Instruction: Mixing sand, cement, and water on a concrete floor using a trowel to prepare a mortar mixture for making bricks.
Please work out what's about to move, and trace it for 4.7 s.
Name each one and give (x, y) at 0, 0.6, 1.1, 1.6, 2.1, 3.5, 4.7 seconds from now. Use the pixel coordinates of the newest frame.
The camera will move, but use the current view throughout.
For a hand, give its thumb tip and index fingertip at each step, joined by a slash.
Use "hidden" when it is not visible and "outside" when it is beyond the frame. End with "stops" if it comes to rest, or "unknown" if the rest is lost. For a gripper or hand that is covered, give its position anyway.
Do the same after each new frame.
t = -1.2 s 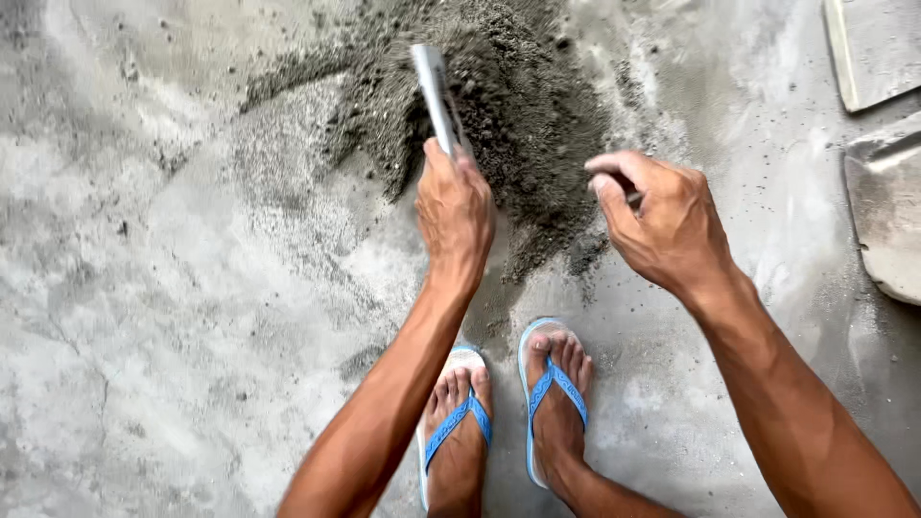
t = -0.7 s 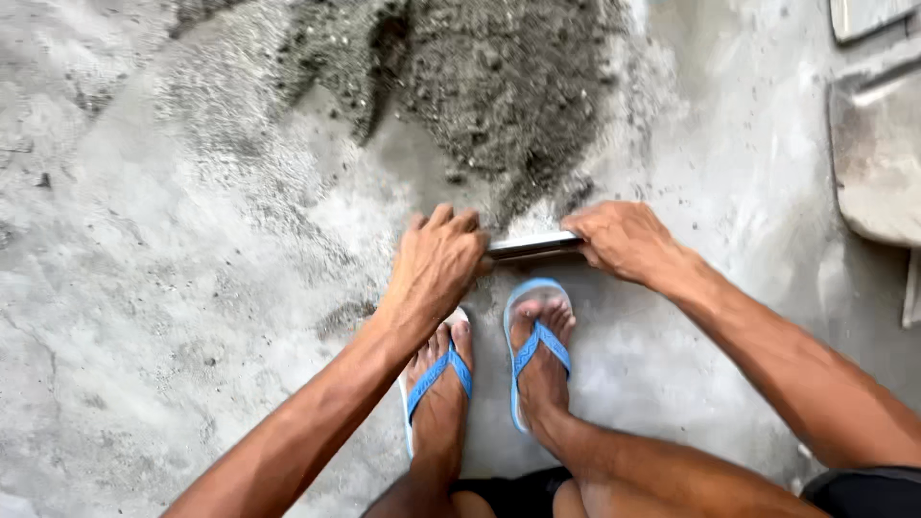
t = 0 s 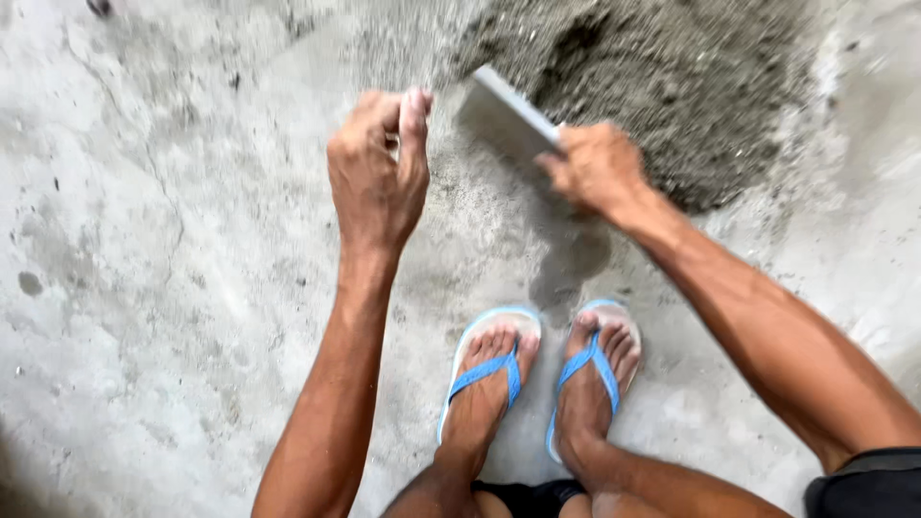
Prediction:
flat metal scraper trowel: (524, 125) (357, 79) outside outside (656, 147) (758, 166) (736, 20)
pile of gray sand-cement mix: (662, 86) (666, 9) outside outside outside outside outside
left hand: (421, 93)/(428, 125) (357, 65)/(355, 89) (612, 27)/(617, 43) outside/(646, 14) (703, 24)/outside outside outside
right hand: (537, 168)/(539, 151) outside outside outside/(899, 34) (670, 178)/(678, 186) (769, 178)/(780, 197) (759, 26)/(763, 41)

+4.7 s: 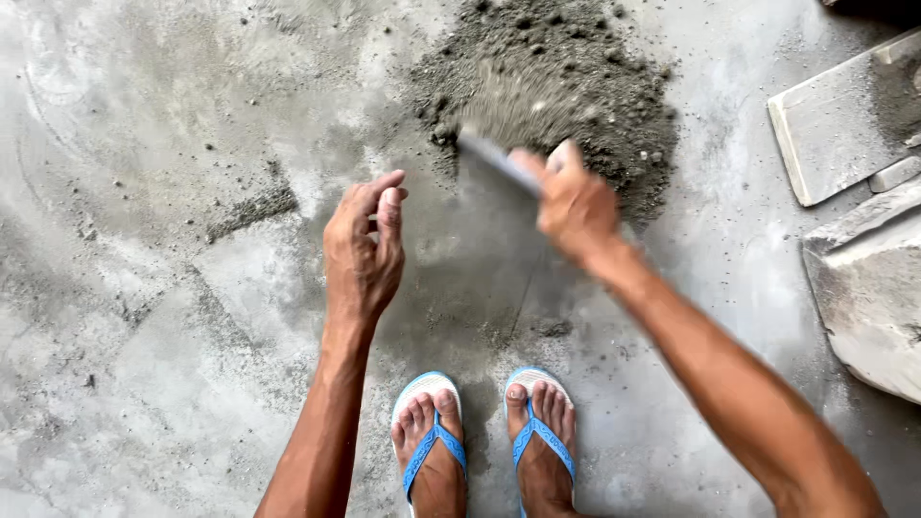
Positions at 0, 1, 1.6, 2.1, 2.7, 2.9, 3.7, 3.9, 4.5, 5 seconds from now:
flat metal scraper trowel: (512, 170) (578, 83) (534, 170) (562, 333) (515, 130) (429, 141) (572, 180) (582, 196) (718, 129) (529, 193)
pile of gray sand-cement mix: (554, 101) (548, 106) (591, 80) (580, 100) (595, 56) (601, 60) stops
left hand: (389, 194)/(400, 176) (391, 179)/(412, 163) (414, 183)/(435, 169) (398, 195)/(422, 179) (379, 159)/(399, 142) (355, 162)/(376, 144) (436, 148)/(462, 134) (439, 156)/(466, 146) (482, 152)/(503, 149) (436, 156)/(461, 150)
right hand: (529, 174)/(542, 175) (593, 90)/(611, 112) (563, 181)/(538, 163) (586, 341)/(555, 324) (544, 145)/(539, 160) (448, 160)/(431, 113) (584, 222)/(595, 220) (609, 232)/(613, 238) (693, 158)/(723, 145) (573, 195)/(557, 194)

